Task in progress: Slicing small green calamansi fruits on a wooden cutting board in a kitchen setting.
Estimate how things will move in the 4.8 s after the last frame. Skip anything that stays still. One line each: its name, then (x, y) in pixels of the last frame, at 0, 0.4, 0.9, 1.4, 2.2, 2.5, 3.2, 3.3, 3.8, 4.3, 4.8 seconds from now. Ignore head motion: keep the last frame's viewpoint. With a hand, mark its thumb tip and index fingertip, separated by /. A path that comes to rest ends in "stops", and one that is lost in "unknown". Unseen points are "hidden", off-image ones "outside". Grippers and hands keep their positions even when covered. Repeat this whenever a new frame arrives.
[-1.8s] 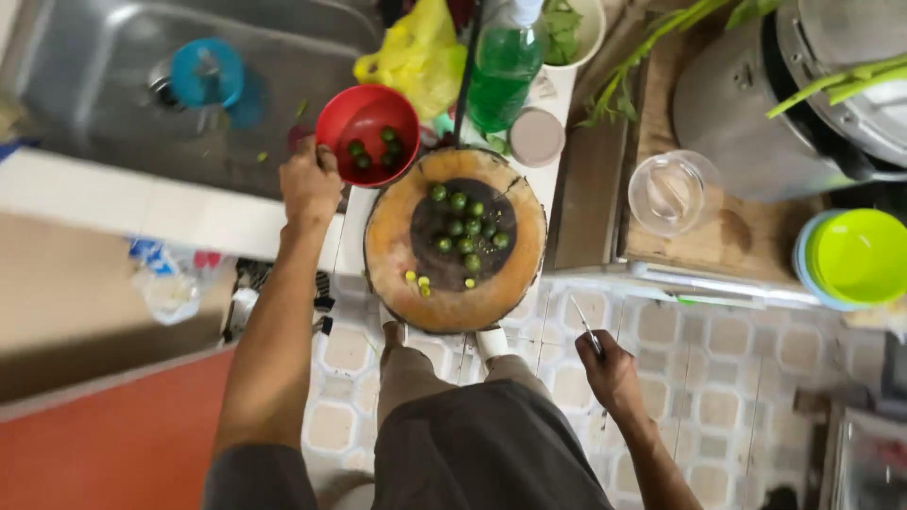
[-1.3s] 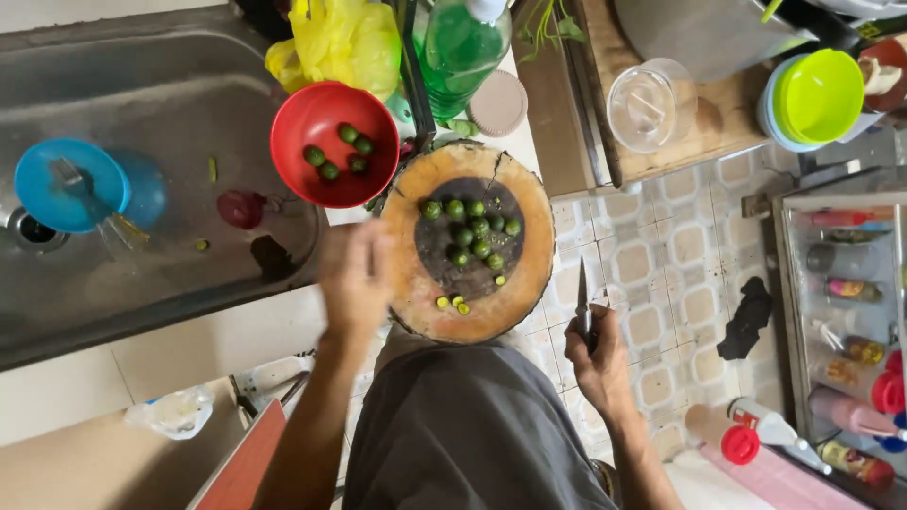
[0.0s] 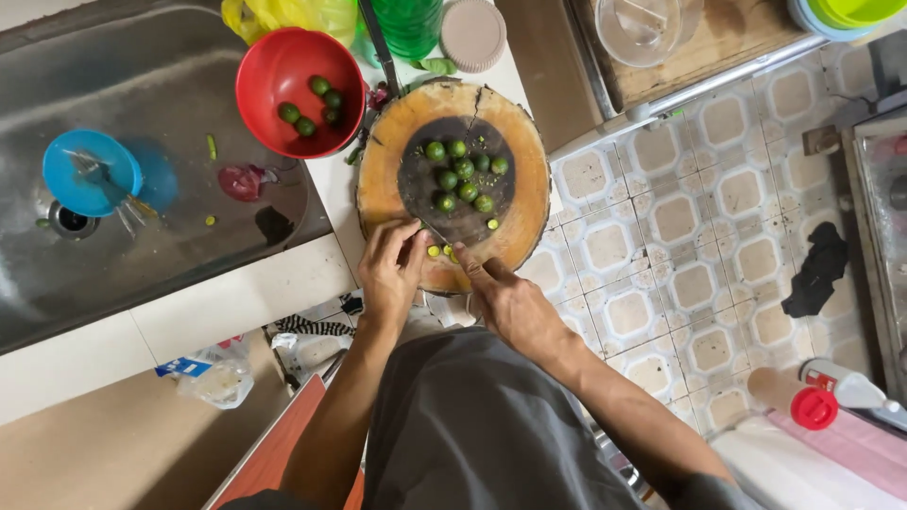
small kitchen knife: (446, 245) (442, 241) (446, 241) (455, 249) (547, 249) (565, 253) (491, 239) (481, 235) (464, 223) (455, 208) (462, 227)
green calamansi fruit: (445, 203) (445, 203) (445, 203) (445, 203) (433, 206) (428, 201) (428, 215) stops
left hand: (424, 230)/(421, 225) (422, 226)/(421, 218) (425, 227)/(420, 218) (426, 224)/(423, 211) (464, 211)/(461, 198) (452, 216)/(451, 198) (440, 220)/(431, 205) (441, 218)/(436, 204) stops
right hand: (479, 289)/(454, 245) (469, 282)/(443, 240) (471, 280)/(450, 242) (488, 296)/(458, 251) (528, 308)/(554, 245) (569, 296)/(570, 250) (512, 285)/(501, 248) (507, 279)/(492, 241) (489, 269)/(471, 224) (479, 246)/(459, 199) (494, 275)/(471, 228)

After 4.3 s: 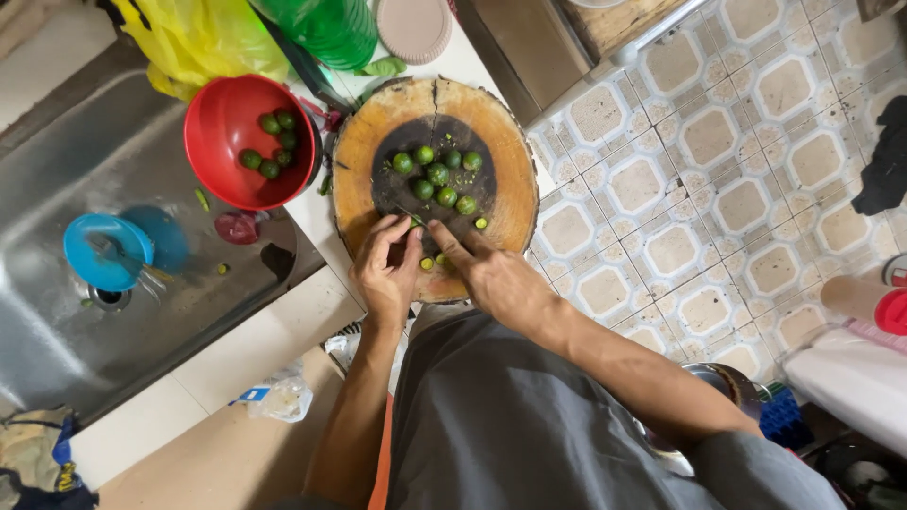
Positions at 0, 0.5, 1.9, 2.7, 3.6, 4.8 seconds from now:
small kitchen knife: (428, 227) (445, 239) (493, 262) (405, 232) (394, 222) (539, 247)
green calamansi fruit: (424, 188) (424, 188) (397, 222) (376, 213) (374, 213) hidden
left hand: (418, 227)/(411, 218) (418, 229)/(412, 220) (395, 237)/(389, 211) (375, 216)/(370, 205) (374, 217)/(366, 206) (437, 223)/(437, 203)
right hand: (462, 260)/(430, 217) (489, 280)/(454, 238) (510, 298)/(494, 260) (444, 271)/(412, 232) (431, 256)/(397, 219) (547, 284)/(542, 244)

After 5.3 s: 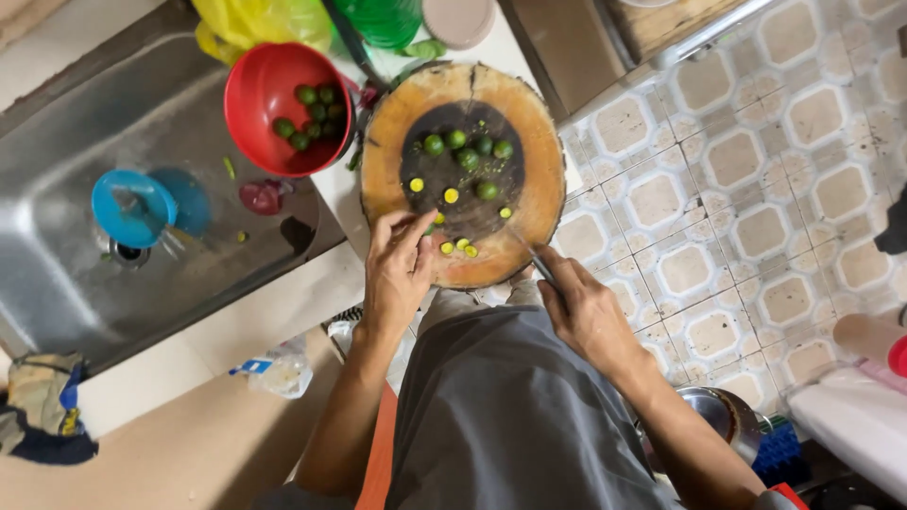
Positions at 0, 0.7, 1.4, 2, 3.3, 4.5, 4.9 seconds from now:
small kitchen knife: (533, 256) (437, 240) (434, 233) (440, 239) (565, 239) (449, 247) (428, 235)
green calamansi fruit: (431, 224) (408, 226) (409, 224) (410, 224) hidden hidden hidden
green calamansi fruit: (486, 190) (486, 190) (486, 190) (486, 190) (492, 193) (402, 230) (402, 225)
left hand: (425, 239)/(435, 213) (408, 229)/(402, 218) (408, 225)/(402, 216) (409, 230)/(405, 221) (486, 203)/(493, 187) (393, 235)/(386, 218) (401, 226)/(393, 213)
right hand: (538, 283)/(532, 246) (475, 278)/(441, 242) (469, 269)/(434, 233) (479, 280)/(446, 243) (559, 263)/(570, 246) (469, 281)/(449, 244) (452, 275)/(422, 233)

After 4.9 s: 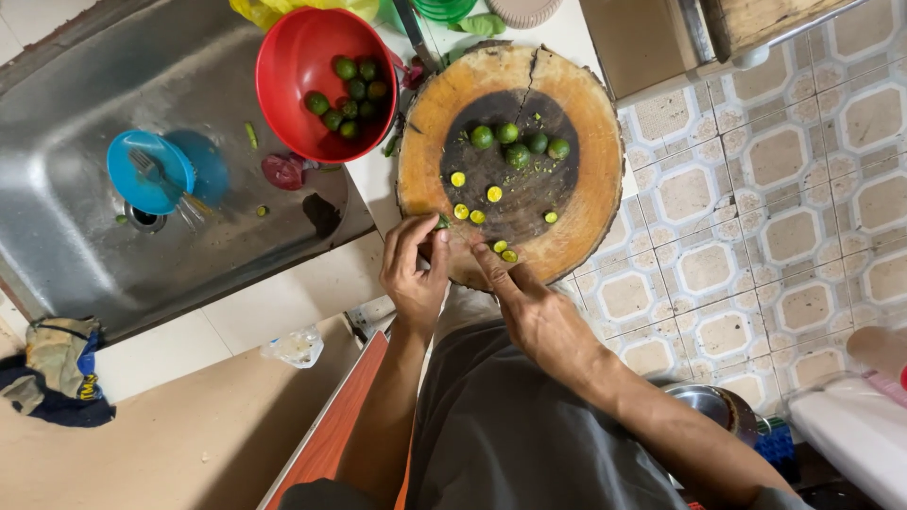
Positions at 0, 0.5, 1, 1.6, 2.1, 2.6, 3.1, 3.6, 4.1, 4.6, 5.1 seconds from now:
small kitchen knife: (476, 245) (476, 239) (483, 264) (551, 267) (538, 277) (474, 265) (460, 253) (458, 252) (504, 274) (575, 275) (518, 272)
green calamansi fruit: (482, 137) (482, 137) (482, 137) (466, 133) (433, 218) (435, 227) (435, 227) (435, 229) (351, 115) hidden hidden
green calamansi fruit: (507, 133) (507, 133) (507, 133) (507, 133) (507, 133) (507, 133) (507, 133) (507, 133) (507, 133) (502, 134) (433, 224)
left hand: (444, 229)/(438, 215) (441, 226)/(437, 214) (436, 236)/(429, 223) (485, 151)/(486, 131) (434, 236)/(433, 214) (442, 240)/(433, 229) (442, 236)/(431, 227) (443, 239)/(433, 229) (359, 129)/(346, 111) (499, 147)/(516, 126) (433, 245)/(426, 216)
right hand: (498, 290)/(470, 244) (504, 290)/(473, 247) (516, 309)/(489, 265) (567, 319)/(562, 270) (554, 323)/(543, 273) (501, 306)/(473, 265) (485, 294)/(455, 252) (491, 298)/(461, 252) (519, 318)/(501, 272) (583, 320)/(578, 271) (535, 316)/(525, 266)

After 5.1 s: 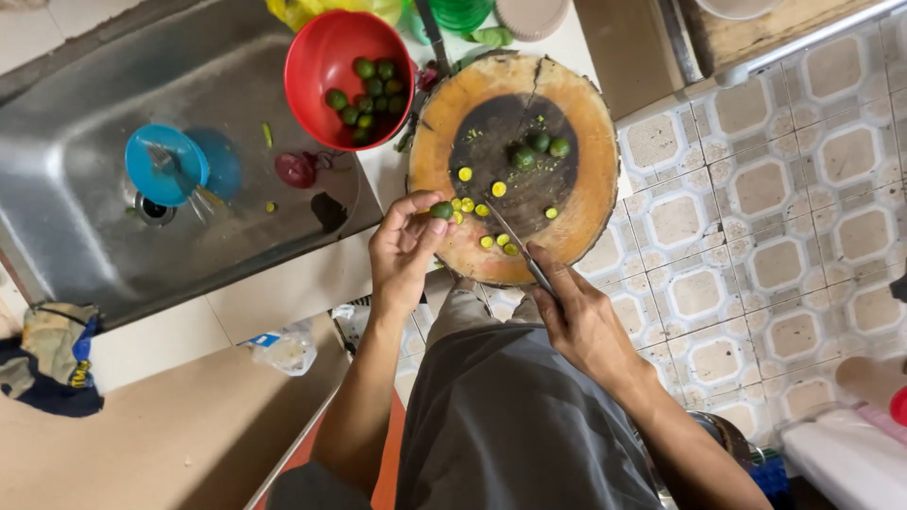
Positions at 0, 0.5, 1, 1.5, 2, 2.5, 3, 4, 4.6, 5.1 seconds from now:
small kitchen knife: (523, 249) (494, 259) (477, 240) (471, 233) (463, 226) (473, 233) (509, 242) (536, 220) (505, 194) (504, 191)
green calamansi fruit: (441, 211) (434, 221) (442, 218) (443, 215) (445, 215) (448, 216) (421, 215) (454, 185) (475, 175) (475, 177)
left hand: (443, 223)/(437, 197) (433, 230)/(418, 204) (441, 220)/(439, 210) (442, 214)/(440, 204) (443, 214)/(441, 204) (446, 214)/(446, 205) (415, 219)/(408, 192) (454, 186)/(456, 168) (490, 173)/(480, 159) (492, 172)/(481, 160)
right hand: (538, 292)/(529, 243) (505, 295)/(490, 251) (492, 279)/(471, 238) (490, 275)/(470, 232) (479, 267)/(462, 228) (491, 276)/(472, 234) (516, 277)/(511, 234) (538, 255)/(535, 207) (518, 243)/(510, 198) (517, 241)/(504, 197)

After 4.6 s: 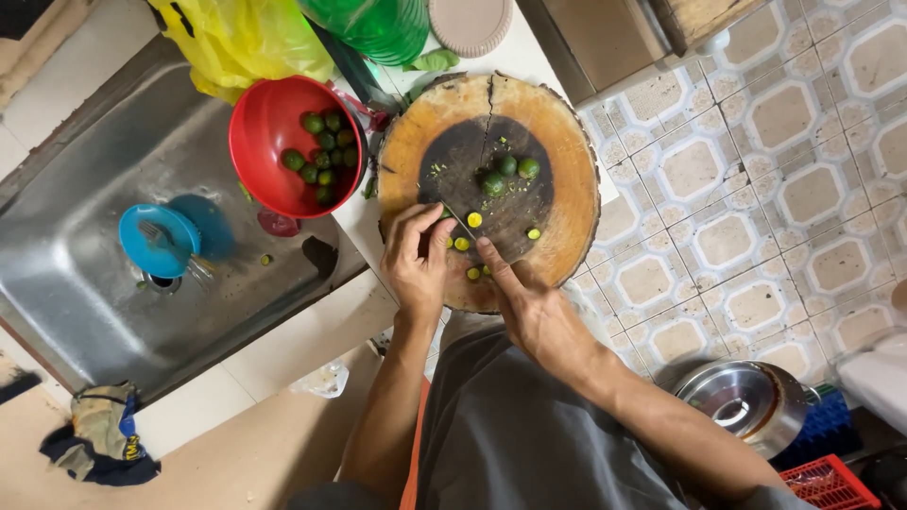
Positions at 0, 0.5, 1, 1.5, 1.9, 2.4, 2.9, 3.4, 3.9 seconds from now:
small kitchen knife: (473, 238) (472, 234) (482, 245) (478, 237) (483, 244) (471, 232) (485, 253) (496, 264) (483, 256)
green calamansi fruit: (444, 214) (444, 215) (462, 231) (461, 228) (460, 225) (462, 224) (463, 224) (460, 230) (452, 233)
left hand: (455, 217)/(442, 205) (456, 216)/(443, 206) (476, 236)/(462, 226) (474, 231)/(458, 223) (467, 227)/(456, 221) (469, 224)/(457, 220) (465, 226)/(454, 217) (455, 231)/(455, 216) (457, 237)/(450, 219)
right hand: (496, 286)/(479, 242) (495, 283)/(472, 242) (511, 294)/(488, 256) (507, 284)/(483, 246) (507, 291)/(485, 252) (493, 282)/(477, 244) (507, 302)/(481, 250) (517, 318)/(500, 270) (503, 299)/(485, 251)

